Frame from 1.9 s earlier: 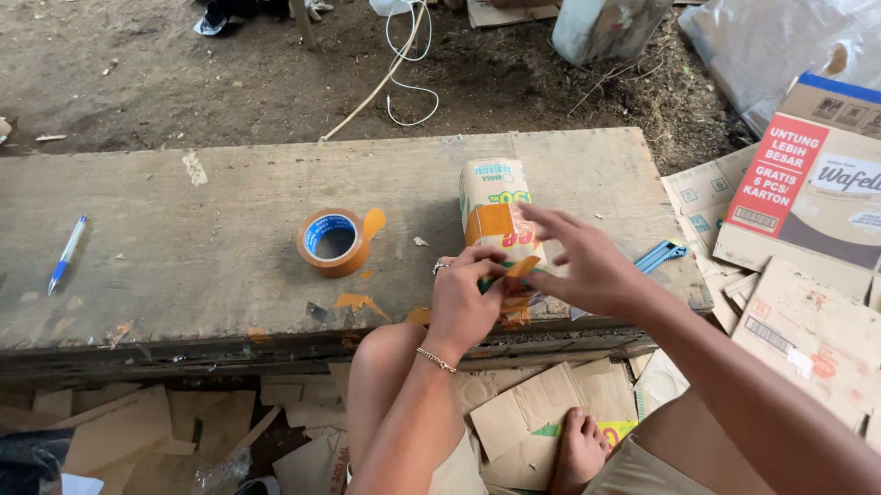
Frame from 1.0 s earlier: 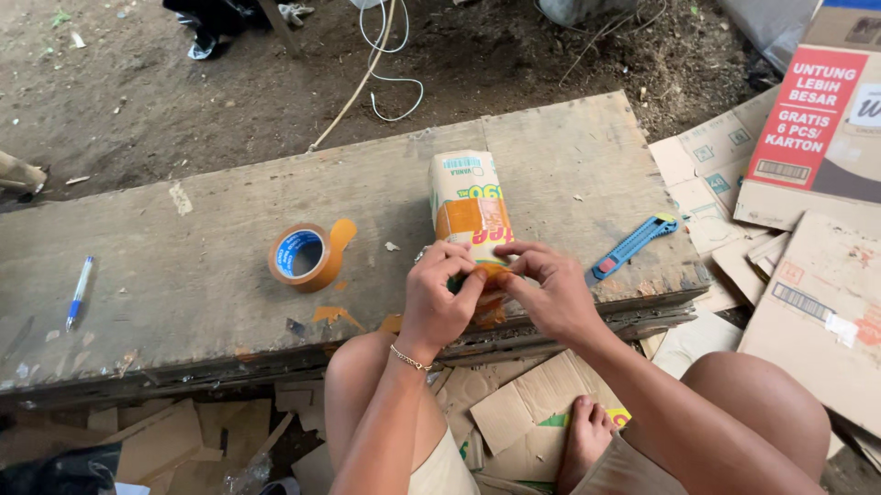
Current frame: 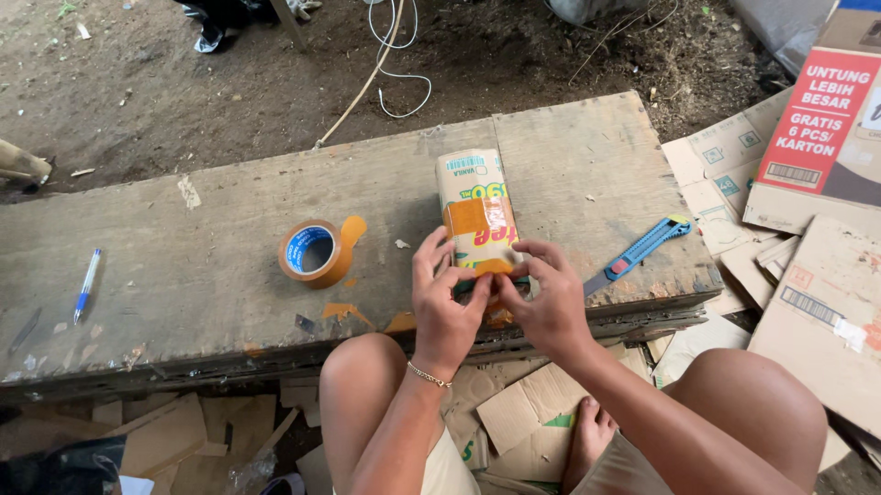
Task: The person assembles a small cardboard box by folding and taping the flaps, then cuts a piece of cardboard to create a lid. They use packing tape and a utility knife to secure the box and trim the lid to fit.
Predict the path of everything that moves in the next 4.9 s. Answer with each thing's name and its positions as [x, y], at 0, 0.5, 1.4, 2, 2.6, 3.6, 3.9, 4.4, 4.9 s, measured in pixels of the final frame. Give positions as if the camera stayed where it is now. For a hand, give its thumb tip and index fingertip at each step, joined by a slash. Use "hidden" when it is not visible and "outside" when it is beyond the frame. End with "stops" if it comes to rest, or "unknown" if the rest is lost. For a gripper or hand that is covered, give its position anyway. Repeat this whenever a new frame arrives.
small green and cream cardboard box: [479, 216] [466, 225] [465, 224] [465, 225] [460, 227] [482, 212] [476, 215] [463, 221] [475, 223]
left hand: [489, 279]/[476, 274] [471, 279]/[412, 249] [469, 263]/[445, 241] [468, 263]/[436, 241] [470, 253]/[449, 243] [411, 251]/[413, 244] [378, 252]/[399, 241] [448, 299]/[420, 223] [401, 243]/[401, 230]
right hand: [502, 280]/[514, 271] [488, 277]/[519, 228] [483, 267]/[498, 240] [490, 261]/[489, 234] [505, 237]/[487, 247] [472, 250]/[516, 198] [497, 214]/[481, 223] [535, 218]/[476, 231] [468, 254]/[511, 214]

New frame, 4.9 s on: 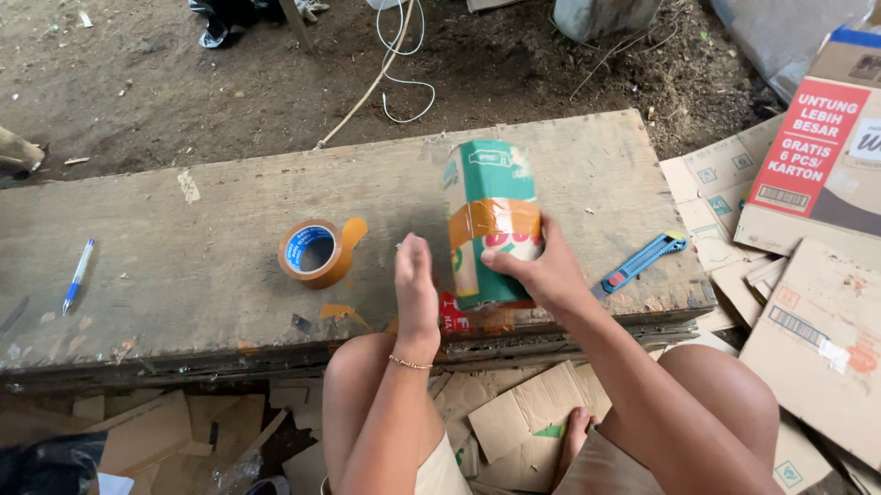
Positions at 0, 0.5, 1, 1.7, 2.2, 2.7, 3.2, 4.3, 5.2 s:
small green and cream cardboard box: [494, 224] [475, 209] [476, 206] [477, 208] [477, 209] [477, 212] [476, 211] [478, 211] [484, 211]
left hand: [417, 241]/[415, 230] [441, 251]/[444, 225] [469, 293]/[450, 245] [476, 321]/[462, 283] [471, 313]/[466, 283] [472, 306]/[469, 283] [476, 310]/[471, 285] [468, 319]/[469, 283] [478, 314]/[467, 282]
right hand: [488, 255]/[531, 216] [543, 242]/[523, 233] [531, 283]/[521, 252] [510, 300]/[515, 269] [507, 289]/[512, 274] [510, 285]/[518, 284] [515, 293]/[511, 282] [503, 292]/[515, 280] [501, 292]/[510, 290]

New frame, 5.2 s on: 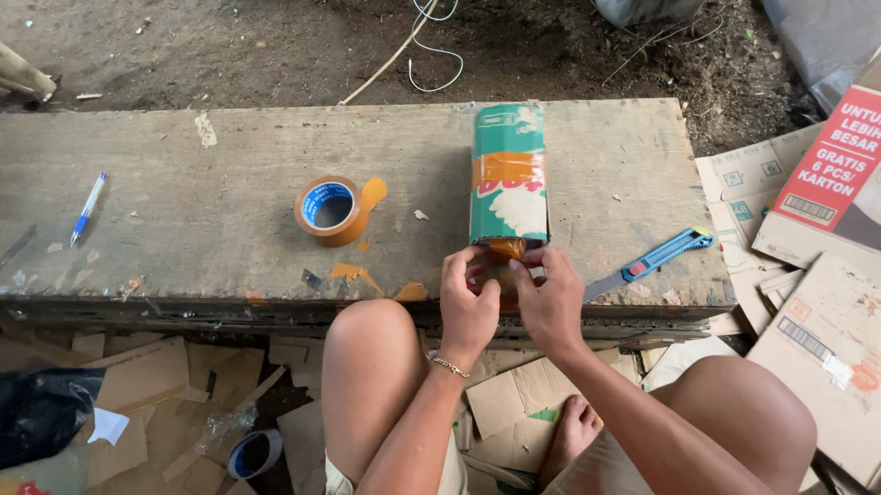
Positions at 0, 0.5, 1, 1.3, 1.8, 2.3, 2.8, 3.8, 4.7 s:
small green and cream cardboard box: [509, 177] [526, 177] [526, 180] [530, 178] [533, 180] [536, 179] [534, 179] [531, 171] [527, 161]
left hand: [490, 281]/[483, 248] [499, 275]/[502, 251] [491, 281]/[503, 251] [490, 286]/[501, 250] [489, 286]/[502, 249] [492, 283]/[502, 248] [491, 283]/[500, 248] [478, 280]/[489, 250] [586, 196]/[582, 162]
right hand: [516, 261]/[525, 261] [538, 261]/[547, 258] [532, 268]/[548, 261] [533, 266]/[545, 263] [539, 269]/[544, 266] [543, 280]/[540, 264] [539, 288]/[544, 267] [554, 269]/[559, 243] [548, 252]/[557, 238]

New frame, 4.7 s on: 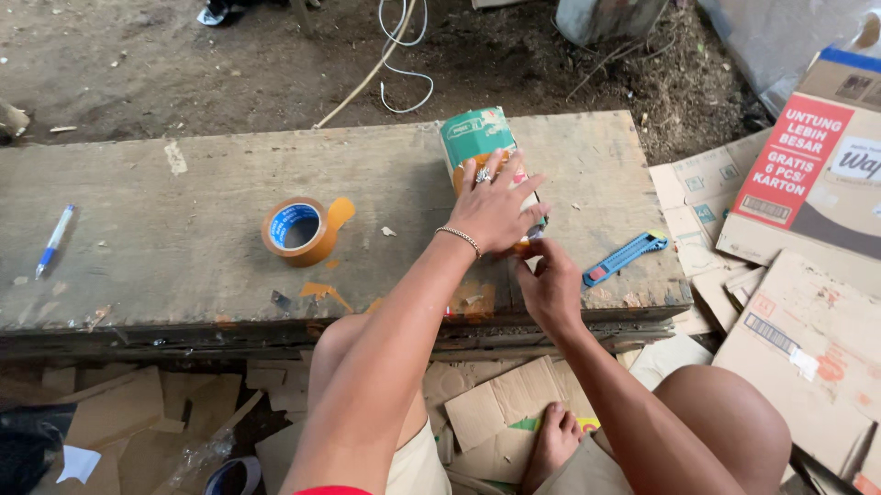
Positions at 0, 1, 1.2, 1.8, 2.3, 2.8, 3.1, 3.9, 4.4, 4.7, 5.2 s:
small green and cream cardboard box: [491, 176] [494, 179] [494, 179] [493, 178] [492, 176] [492, 176] [489, 178] [484, 183] [488, 178] [493, 202] [494, 210]
left hand: [548, 207]/[543, 174] [550, 209]/[547, 179] [551, 209]/[548, 179] [528, 198]/[543, 178] [526, 198]/[540, 178] [525, 199]/[530, 163] [482, 250]/[509, 218] [530, 264]/[525, 261] [499, 240]/[492, 231] [501, 255]/[497, 242] [525, 277]/[520, 270]
right hand: [517, 262]/[525, 248] [516, 272]/[524, 266] [513, 273]/[514, 274] [517, 268]/[520, 274] [517, 278]/[535, 260] [539, 261]/[544, 243] [537, 251]/[532, 234] [587, 246]/[604, 223] [537, 244]/[519, 211] [550, 267]/[534, 243] [531, 289]/[502, 220]

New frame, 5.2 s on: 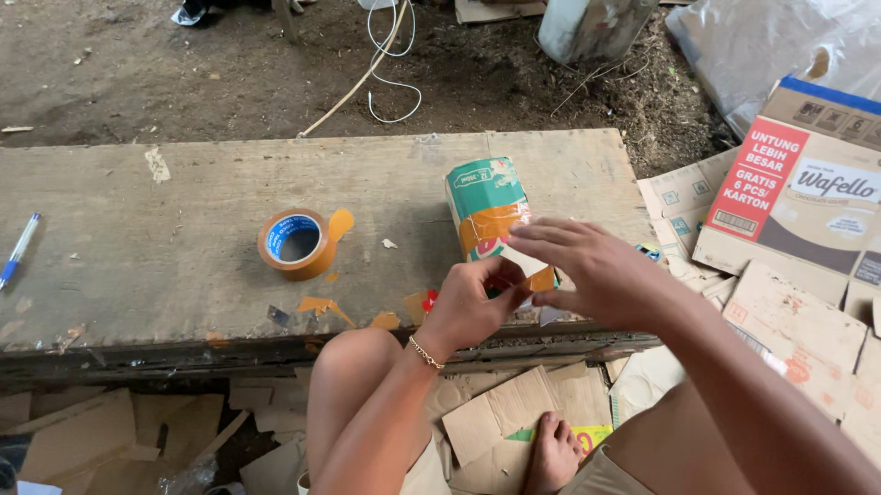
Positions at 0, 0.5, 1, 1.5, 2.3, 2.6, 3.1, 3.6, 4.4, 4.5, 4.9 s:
left hand: [524, 291]/[518, 284] [535, 288]/[526, 281] [530, 337]/[522, 255] [529, 332]/[516, 258] [514, 304]/[512, 267] [511, 294]/[509, 266] [501, 290]/[502, 265] [499, 283]/[497, 263] [497, 296]/[492, 285] [496, 297]/[492, 286] [503, 291]/[492, 288]
right hand: [534, 302]/[506, 236] [540, 274]/[533, 274] [536, 273]/[539, 273] [553, 255]/[542, 274] [585, 299]/[534, 290] [614, 284]/[548, 278] [609, 275]/[544, 272] [568, 256]/[549, 254] [526, 302]/[515, 283] [528, 299]/[515, 282] [523, 293]/[527, 285]

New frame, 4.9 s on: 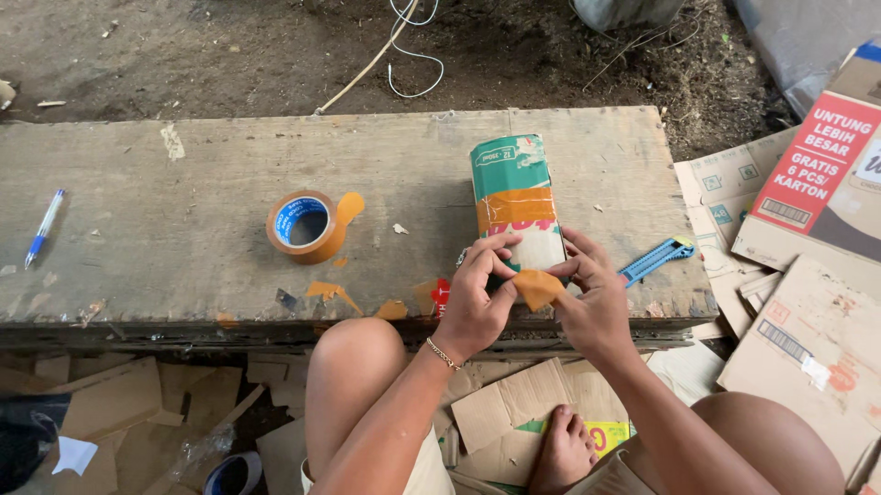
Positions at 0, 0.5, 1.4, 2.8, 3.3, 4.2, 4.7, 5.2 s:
small green and cream cardboard box: [518, 209] [522, 211] [520, 210] [511, 212] [479, 205] [459, 247] [473, 245] [461, 250]
roll of brown packing tape: [306, 227] [306, 227] [306, 227] [306, 227] [306, 227] [390, 245] [419, 260] [401, 273]
left hand: [519, 282]/[507, 279] [526, 278]/[517, 267] [519, 267]/[477, 224] [503, 221]/[492, 218] [412, 212]/[383, 168] [376, 220]/[368, 187] [391, 229]/[386, 202] [372, 237]/[372, 219]
right hand: [542, 284]/[547, 276] [544, 279]/[552, 272] [544, 265]/[562, 238] [544, 242]/[549, 236] [480, 254]/[518, 209] [516, 258]/[455, 231] [551, 213]/[548, 180] [496, 273]/[488, 219]

